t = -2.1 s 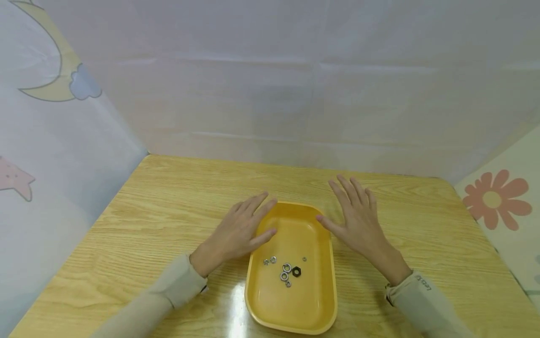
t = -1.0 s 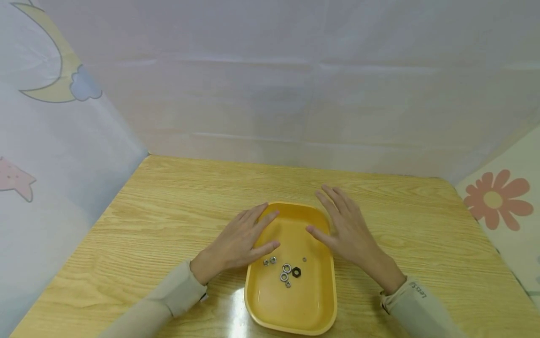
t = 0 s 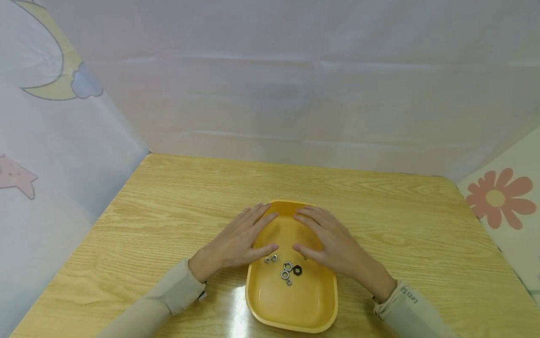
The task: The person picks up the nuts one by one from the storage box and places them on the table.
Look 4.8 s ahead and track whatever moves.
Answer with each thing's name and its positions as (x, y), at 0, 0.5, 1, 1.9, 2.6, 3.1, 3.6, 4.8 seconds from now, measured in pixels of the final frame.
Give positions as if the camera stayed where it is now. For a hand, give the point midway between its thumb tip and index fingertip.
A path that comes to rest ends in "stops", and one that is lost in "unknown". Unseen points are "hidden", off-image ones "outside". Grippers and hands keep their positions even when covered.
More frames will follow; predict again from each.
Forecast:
large black hex nut: (297, 269) (297, 269) (297, 269) (297, 269) (297, 269) (297, 265) (297, 261) (306, 243)
right hand: (299, 232) (296, 244) (293, 254) (300, 271) (302, 274) (302, 271) (302, 266) (309, 248)

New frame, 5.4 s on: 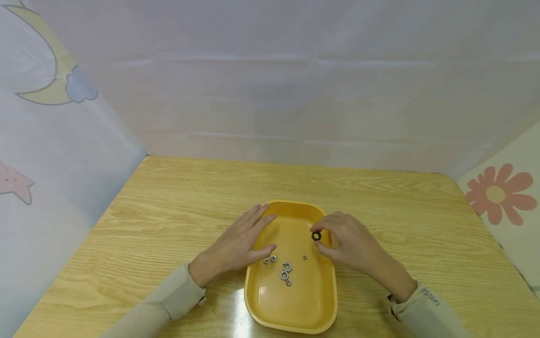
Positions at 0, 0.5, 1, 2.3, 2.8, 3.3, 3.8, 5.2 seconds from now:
large black hex nut: (316, 236) (325, 228) (334, 224) (359, 220) (363, 220) (366, 223) (369, 226) (368, 228)
right hand: (319, 239) (328, 231) (338, 227) (363, 222) (366, 223) (369, 226) (373, 229) (363, 227)

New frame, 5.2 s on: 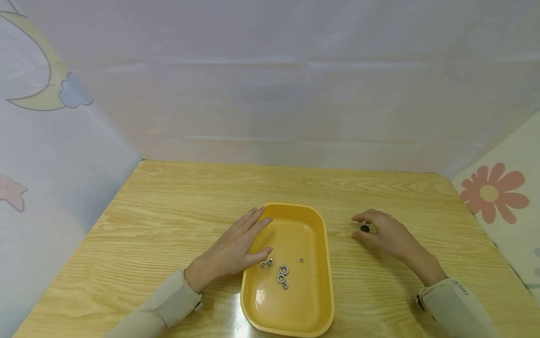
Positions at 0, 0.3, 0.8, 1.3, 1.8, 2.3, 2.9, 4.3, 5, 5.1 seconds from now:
right hand: (359, 228) (353, 228) (345, 227) (338, 230) (333, 234) (325, 238) (319, 245) (305, 258) (306, 262) (307, 263)

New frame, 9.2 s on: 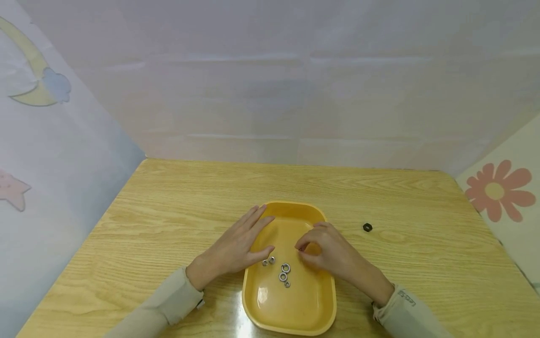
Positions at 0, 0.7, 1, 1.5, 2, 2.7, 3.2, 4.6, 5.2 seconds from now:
tiny silver nut: (299, 251) (308, 239) (316, 235) (329, 230) (341, 230) (363, 228) (379, 225) (384, 231) (388, 229)
right hand: (303, 254) (314, 243) (323, 239) (337, 235) (350, 235) (372, 230) (386, 227) (392, 234) (396, 233)

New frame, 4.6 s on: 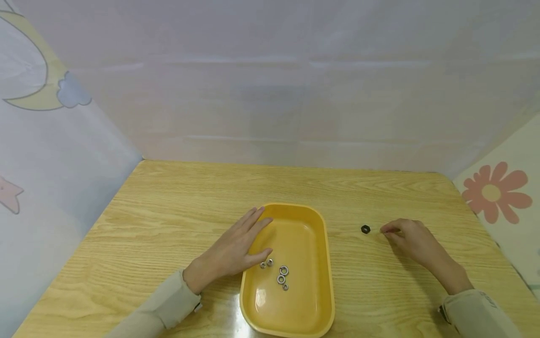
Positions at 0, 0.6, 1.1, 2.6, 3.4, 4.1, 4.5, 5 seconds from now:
right hand: (390, 236) (394, 234) (395, 234) (363, 225) (339, 236) (322, 249) (314, 255) (305, 261)

